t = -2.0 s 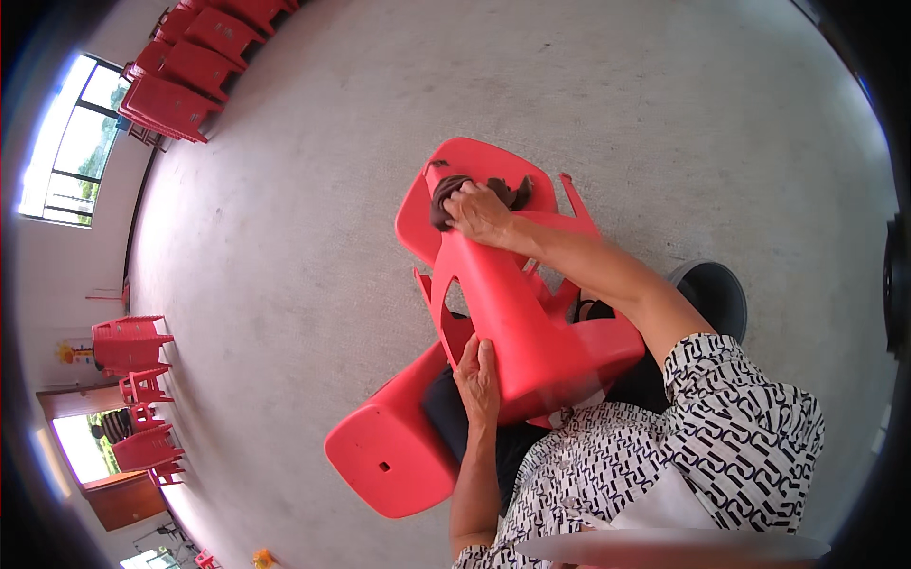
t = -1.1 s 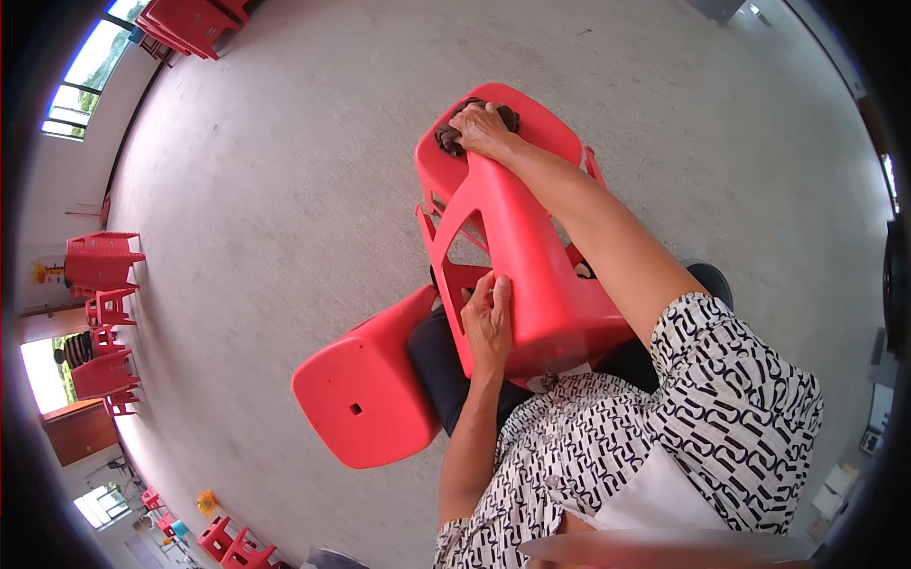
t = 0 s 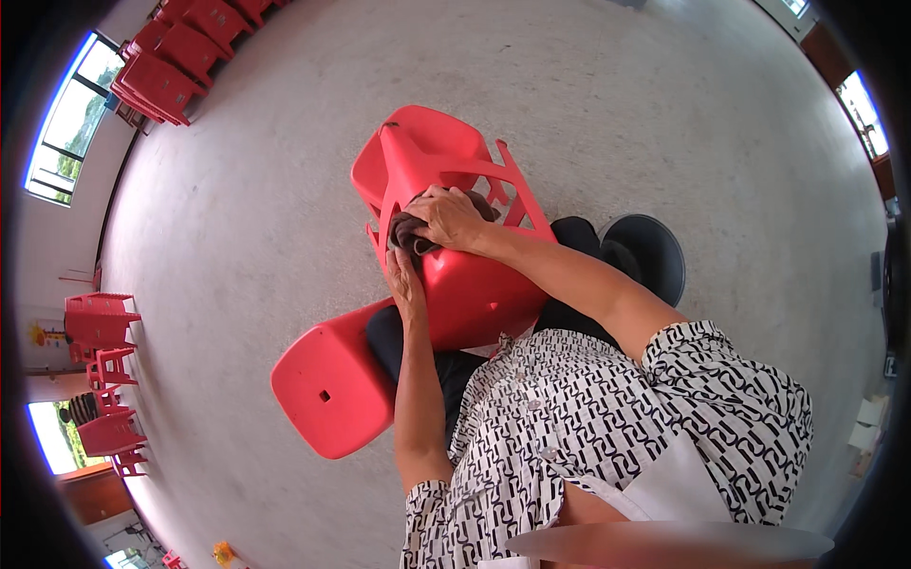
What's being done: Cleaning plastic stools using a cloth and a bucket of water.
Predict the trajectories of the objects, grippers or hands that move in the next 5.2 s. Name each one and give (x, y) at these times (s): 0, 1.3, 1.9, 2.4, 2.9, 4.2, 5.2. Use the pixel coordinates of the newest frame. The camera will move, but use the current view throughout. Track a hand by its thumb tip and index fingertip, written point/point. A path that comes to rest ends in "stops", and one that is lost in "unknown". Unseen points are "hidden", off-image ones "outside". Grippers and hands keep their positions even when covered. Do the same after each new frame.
red plastic stool: (455, 263) (460, 261) (437, 264) (434, 260) (436, 268) (437, 268) (464, 233)
dark brown cloth: (434, 223) (481, 232) (462, 199) (471, 210) (480, 220) (451, 207) (407, 232)
left hand: (396, 245)/(409, 248) (401, 250)/(412, 265) (376, 207)/(378, 233) (426, 194)/(404, 213) (376, 229)/(347, 211) (389, 277)/(368, 271) (378, 279)/(397, 272)
right hand: (415, 234)/(408, 211) (480, 241)/(484, 233) (458, 204)/(462, 208) (462, 209)/(466, 219) (473, 219)/(477, 230) (414, 245)/(430, 233) (387, 280)/(402, 264)

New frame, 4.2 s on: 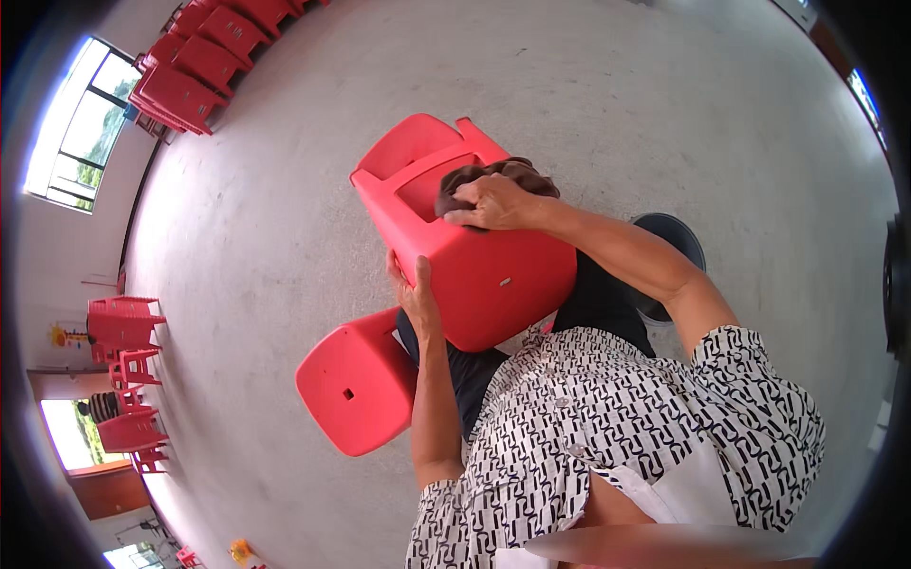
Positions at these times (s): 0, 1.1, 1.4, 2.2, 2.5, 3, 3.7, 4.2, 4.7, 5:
red plastic stool: (470, 249) (498, 217) (494, 225) (477, 252) (470, 267) (476, 278) (487, 280) (498, 276) (488, 256) (477, 253)
dark brown cloth: (491, 186) (442, 209) (445, 219) (545, 237) (543, 244) (549, 257) (557, 267) (557, 253) (539, 215) (528, 212)
left hand: (419, 254)/(397, 247) (407, 256)/(427, 251) unknown
right hand: (450, 222)/(467, 211) (418, 257)/(434, 241) (413, 263)/(423, 251) (575, 231)/(560, 228) (566, 231)/(554, 249) (572, 262)/(560, 235) (580, 264)/(561, 247) (581, 242)/(553, 240) (558, 202)/(534, 215) (545, 197)/(533, 218)

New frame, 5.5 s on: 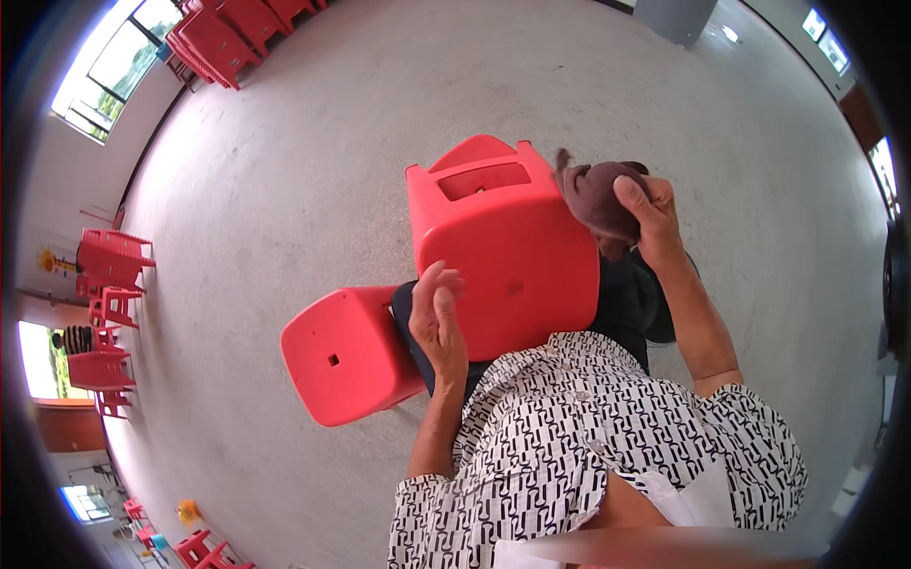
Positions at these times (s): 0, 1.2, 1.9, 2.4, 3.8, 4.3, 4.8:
red plastic stool: (501, 256) (513, 267) (526, 272) (505, 262) (509, 271) (504, 260) (530, 265)
dark brown cloth: (604, 199) (430, 227) (443, 244) (404, 209) (449, 255) (425, 283) (400, 301)
left hand: (438, 287)/(428, 265) (432, 216)/(435, 206) (439, 239)/(447, 229) (443, 199)/(439, 196) (466, 266)/(450, 244) (415, 279)/(417, 268) (390, 267)/(406, 252)
right hand: (621, 187)/(604, 200) (481, 259)/(495, 230) (479, 281)/(495, 250) (453, 300)/(473, 263) (483, 215)/(491, 211) (474, 201)/(484, 201) (457, 229)/(475, 223)

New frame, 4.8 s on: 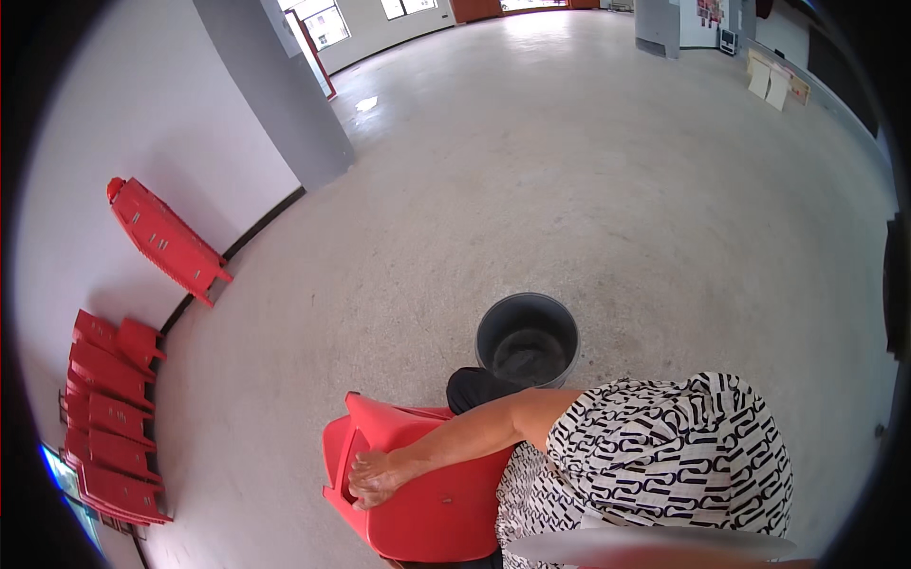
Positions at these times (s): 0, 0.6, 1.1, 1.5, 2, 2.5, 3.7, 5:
red plastic stool: (420, 481) (403, 489) (396, 491) (396, 491) (394, 508) (382, 518) (390, 496) (405, 506)
dark brown cloth: (410, 565) (386, 566) (376, 536) (377, 548) (339, 499) (332, 491) (343, 513) (344, 512)
left hand: (377, 556)/(378, 538) (361, 537)/(352, 524) (360, 536)/(372, 526) (352, 550)/(356, 537) (330, 494)/(329, 489) (325, 489)/(329, 487) (346, 518)/(338, 510) (343, 504)/(344, 500)
right hand: (363, 511)/(372, 493) (347, 488)/(365, 482) (349, 464)/(355, 464) (354, 466)/(365, 462) (377, 483)/(373, 479) (411, 513)/(398, 500) (348, 458)/(353, 453) (382, 456)/(382, 453)

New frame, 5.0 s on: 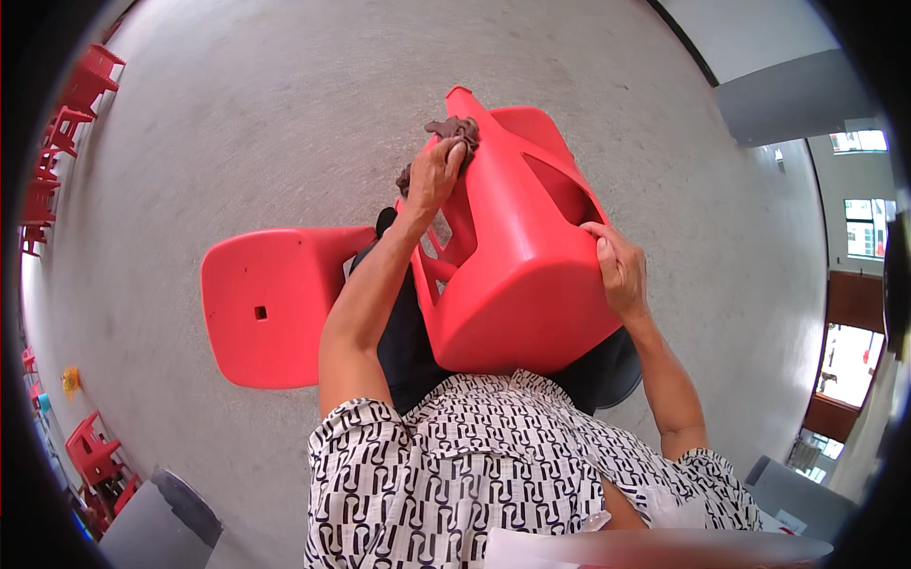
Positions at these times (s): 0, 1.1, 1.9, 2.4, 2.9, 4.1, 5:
red plastic stool: (512, 249) (525, 237) (525, 224) (523, 227) (531, 224) (547, 211) (534, 214)
dark brown cloth: (448, 144) (470, 168) (464, 176) (452, 170) (467, 183) (486, 195) (598, 142)
left hand: (466, 146)/(463, 143) (467, 128)/(464, 127) (462, 152)/(459, 151) (468, 142)/(472, 126) (478, 151)/(481, 135) (544, 167)/(519, 177) (625, 133)/(607, 132)
right hand: (604, 240)/(590, 229) (619, 218)/(602, 211) (605, 188)/(588, 185) (606, 189)/(587, 184) (612, 188)/(594, 184) (625, 162)/(607, 166) (611, 182)/(602, 176)

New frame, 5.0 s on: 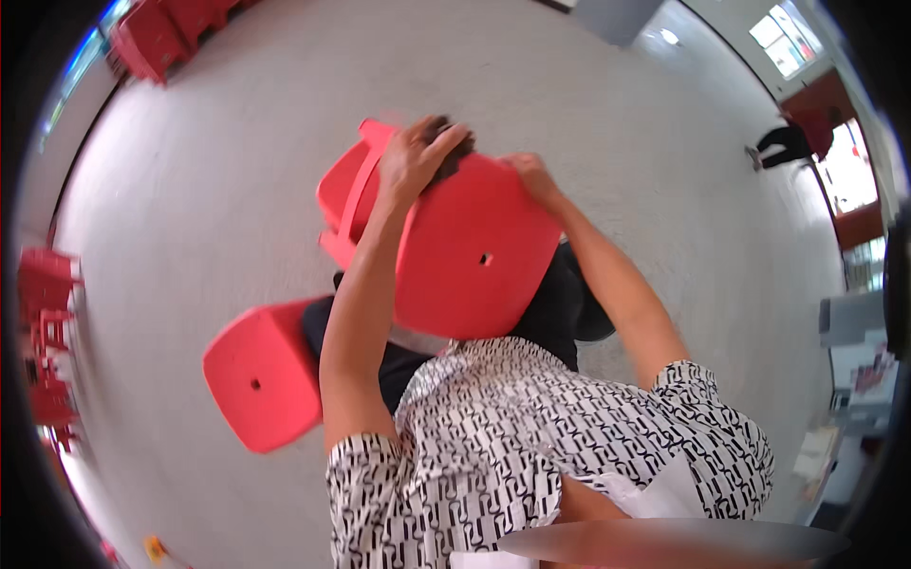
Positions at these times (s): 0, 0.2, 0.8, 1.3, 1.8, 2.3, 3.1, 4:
dark brown cloth: (446, 147) (413, 197) (442, 172) (416, 232) (365, 296) (390, 325) (417, 301) (434, 249)
left hand: (459, 124)/(453, 132) (415, 189)/(421, 174) (485, 172)/(480, 153) (448, 253)/(447, 231) (381, 274)/(363, 255) (369, 286)/(389, 274) (396, 268)/(407, 259) (454, 249)/(432, 214)
right hand: (505, 167)/(496, 166) (484, 175)/(476, 180) (486, 172)/(484, 178) (481, 170)/(472, 175) (482, 170)/(477, 174) (456, 150)/(459, 160) (535, 132)/(525, 148) (503, 141)/(491, 146)

